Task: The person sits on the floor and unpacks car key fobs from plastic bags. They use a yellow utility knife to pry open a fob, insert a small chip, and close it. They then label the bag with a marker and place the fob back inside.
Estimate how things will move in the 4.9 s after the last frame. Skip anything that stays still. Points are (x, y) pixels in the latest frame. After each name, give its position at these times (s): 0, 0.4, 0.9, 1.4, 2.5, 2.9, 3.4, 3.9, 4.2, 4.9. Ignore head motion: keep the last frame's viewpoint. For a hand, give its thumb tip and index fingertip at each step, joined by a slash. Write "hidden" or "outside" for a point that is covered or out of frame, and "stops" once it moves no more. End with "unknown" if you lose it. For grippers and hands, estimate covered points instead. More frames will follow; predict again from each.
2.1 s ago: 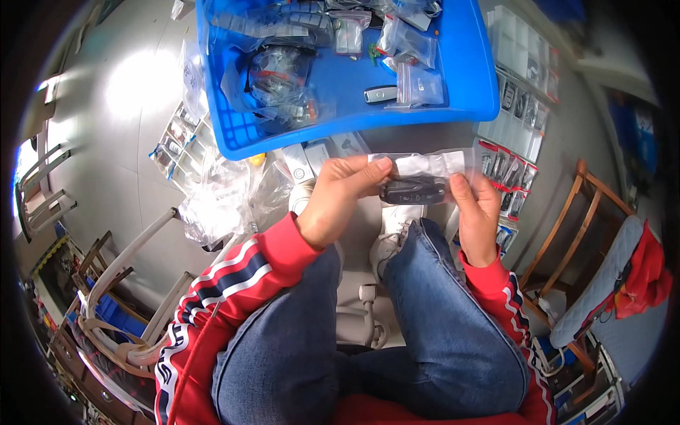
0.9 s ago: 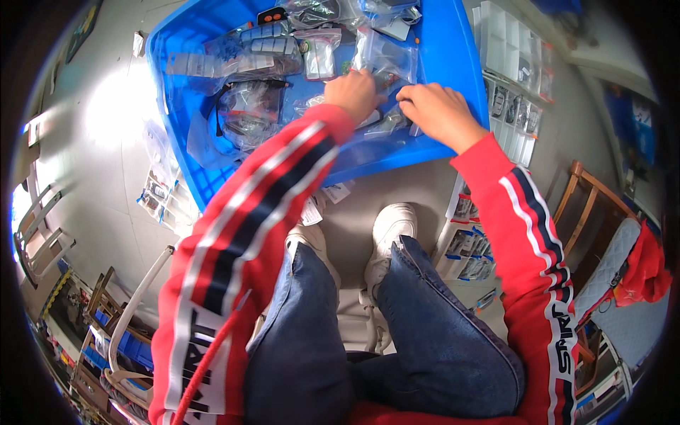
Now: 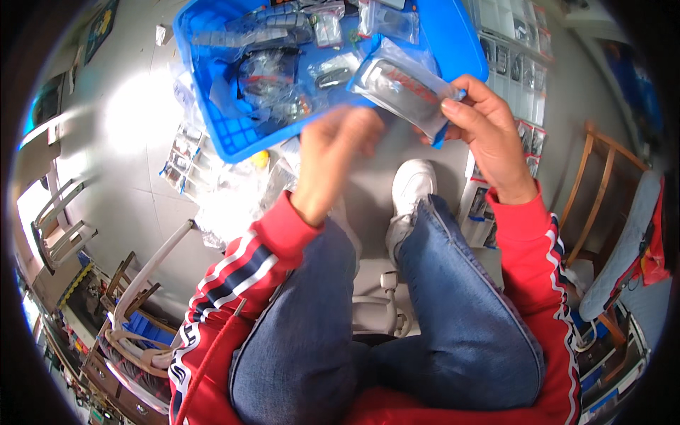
blue-edged key fob packet: (404, 90) (377, 188) (328, 168) (172, 131) (191, 116) (191, 113) hidden hidden hidden hidden
left hand: (376, 117)/(381, 112) (342, 158)/(360, 155) (346, 164)/(336, 131) (171, 130)/(173, 130) (211, 125)/(212, 116) (209, 123)/(206, 111) (215, 123)/(208, 116) (213, 129)/(206, 117) (174, 132)/(172, 124) (247, 84)/(252, 70)
right hand: (442, 101)/(433, 95) (436, 159)/(415, 149) (396, 179)/(382, 157) (394, 165)/(386, 140) (389, 160)/(382, 145) (386, 163)/(377, 153) (375, 170)/(365, 162) (375, 140)/(363, 132) (423, 97)/(410, 98) (423, 132)/(409, 126)

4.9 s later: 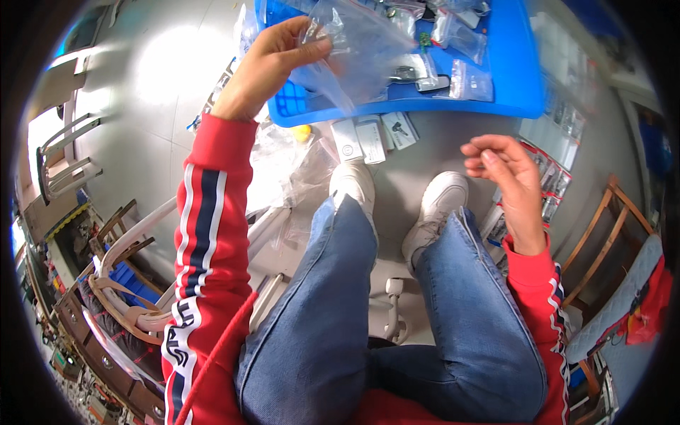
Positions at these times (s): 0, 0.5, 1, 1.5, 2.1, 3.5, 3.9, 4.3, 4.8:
empty clear plastic bag: (356, 55) (328, 166) (291, 154) (299, 176) (299, 176) (299, 176) hidden hidden hidden
large clear zip bag labeled XM38: (336, 82) (336, 82) (336, 82) (345, 74) (399, 67) (505, 174) (378, 215) (355, 170) (449, 136)
orange-edged key fob packet: (349, 94) (349, 94) (349, 94) (349, 94) (440, 75) hidden (420, 271) (401, 237) (441, 163)
left hand: (331, 48)/(336, 37) (307, 160)/(308, 154) (300, 179)/(297, 166) (334, 71)/(343, 60) (345, 6)/(349, 17) (448, 138)/(458, 100) (458, 146)/(443, 189) (448, 115)/(443, 169) (427, 143)/(444, 115)
right hand: (486, 147)/(472, 138) (449, 169)/(439, 162) (453, 167)/(442, 158) (475, 150)/(460, 144) (455, 107)/(462, 73) (539, 226)/(539, 190) (416, 295)/(426, 229) (442, 251)/(430, 209) (492, 198)/(469, 177)

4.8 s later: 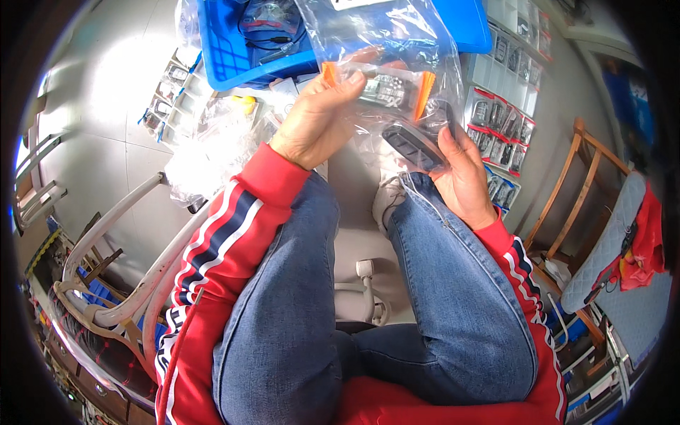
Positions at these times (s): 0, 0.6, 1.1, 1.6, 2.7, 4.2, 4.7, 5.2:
large clear zip bag labeled XM38: (388, 69) (396, 74) (400, 75) (386, 86) (409, 86) (375, 105) (409, 170) (383, 165)
orange-edged key fob packet: (379, 88) (396, 89) (403, 91) (381, 70) (385, 40) (295, 107) (384, 151) (354, 156)
black key fob in small clear zip bag: (414, 148) (413, 156) (406, 155) (411, 163) (406, 139) (425, 149) hidden hidden
black key fob with silver buttons: (450, 119) hidden hidden (453, 125) (474, 98) (449, 120) hidden hidden
left hand: (360, 67)/(381, 52) (332, 44)/(391, 40) (336, 38)/(398, 36) (321, 59)/(354, 43) (367, 86)/(372, 41) (337, 110)/(340, 92) (415, 231)/(414, 221) (412, 237)/(400, 231)
right hand: (448, 128)/(419, 114) (467, 127)/(432, 109) (464, 128)/(435, 111) (482, 129)/(433, 108) (500, 120)/(466, 101) (468, 123)/(455, 112) (434, 139)/(428, 130) (398, 202)/(406, 212)

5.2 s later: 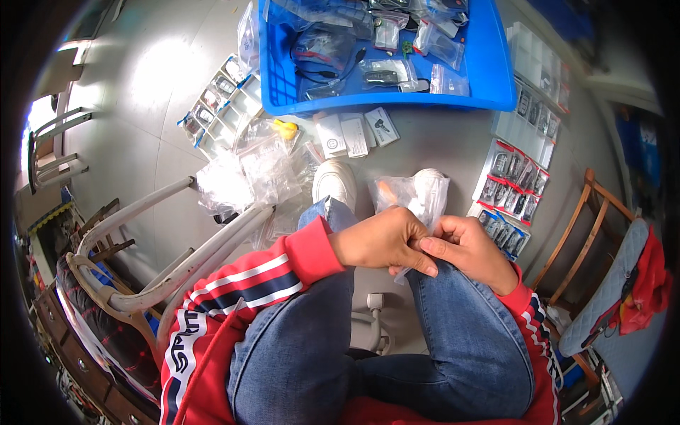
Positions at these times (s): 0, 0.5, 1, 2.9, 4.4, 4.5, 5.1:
large clear zip bag labeled XM38: (412, 207) (450, 254) hidden hidden outside outside outside
orange-edged key fob packet: (387, 195) (407, 206) hidden outside outside outside outside
black key fob in small clear zip bag: hidden hidden hidden (342, 424) outside outside outside
left hand: (431, 273)/(420, 267) (372, 224)/(353, 231) unknown
right hand: (423, 241)/(428, 251) (496, 281)/(488, 295) outside/(568, 417) unknown

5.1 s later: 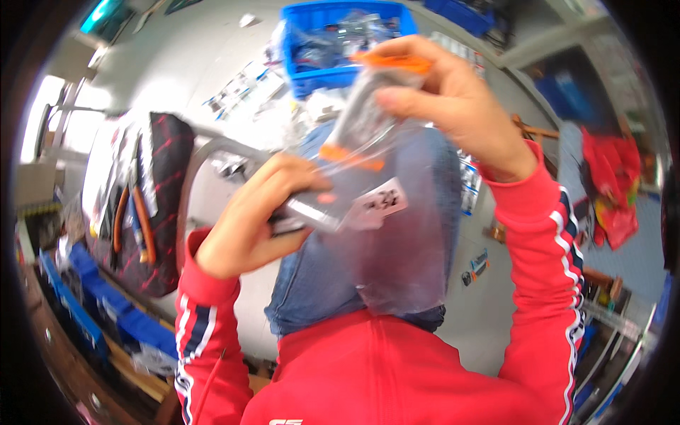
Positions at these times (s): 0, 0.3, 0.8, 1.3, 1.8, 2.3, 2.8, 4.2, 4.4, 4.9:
large clear zip bag labeled XM38: (391, 223) (405, 257) (403, 214) (399, 178) (399, 178) (399, 178) (399, 178) (429, 208) (420, 222) (428, 223)
orange-edged key fob packet: (374, 112) (379, 200) (394, 236) (405, 264) (413, 284) hidden hidden (415, 299) (404, 302) (405, 306)
black key fob in small clear zip bag: (313, 210) (317, 285) (207, 232) (383, 268) (463, 248) (422, 253) (420, 256) (485, 173) (412, 253) (419, 260)
black key fob with silver buttons: (285, 224) (304, 242) (336, 270) (366, 296) (387, 265) (370, 271) (371, 265) (395, 112) hidden hidden
left hand: (297, 230)/(326, 189) (317, 277)/(338, 237) (271, 232)/(265, 151) (387, 313)/(385, 275) (403, 275)/(404, 250) (397, 278)/(396, 260) (402, 278)/(394, 249) (428, 136)/(431, 116) (433, 124)/(435, 107) (361, 105)/(370, 93)
right hand: (380, 98)/(365, 63) (392, 225)/(400, 170) (505, 225)/(523, 220) (423, 304)/(427, 249) (480, 236)/(474, 210) (448, 253)/(442, 229) (453, 256)/(445, 233) (500, 115)/(479, 81) (483, 152)/(471, 116) (505, 171)/(513, 166)

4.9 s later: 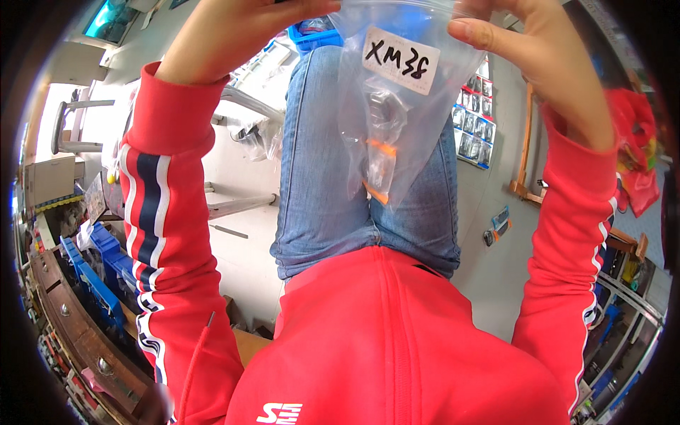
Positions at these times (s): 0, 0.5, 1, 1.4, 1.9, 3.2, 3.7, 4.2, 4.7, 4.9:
large clear zip bag labeled XM38: (395, 90) outside outside (431, 82) (397, 174) stops
orange-edged key fob packet: (379, 171) (452, 115) (430, 115) (314, 163) (355, 213) hidden hidden hidden hidden hidden
black key fob in small clear zip bag: (385, 115) outside (393, 6) (359, 81) (397, 185) hidden hidden hidden hidden hidden
black key fob with silver buttons: hidden hidden hidden (310, 82) (340, 78) (380, 122) (377, 160) (394, 212) (400, 251) (407, 268)

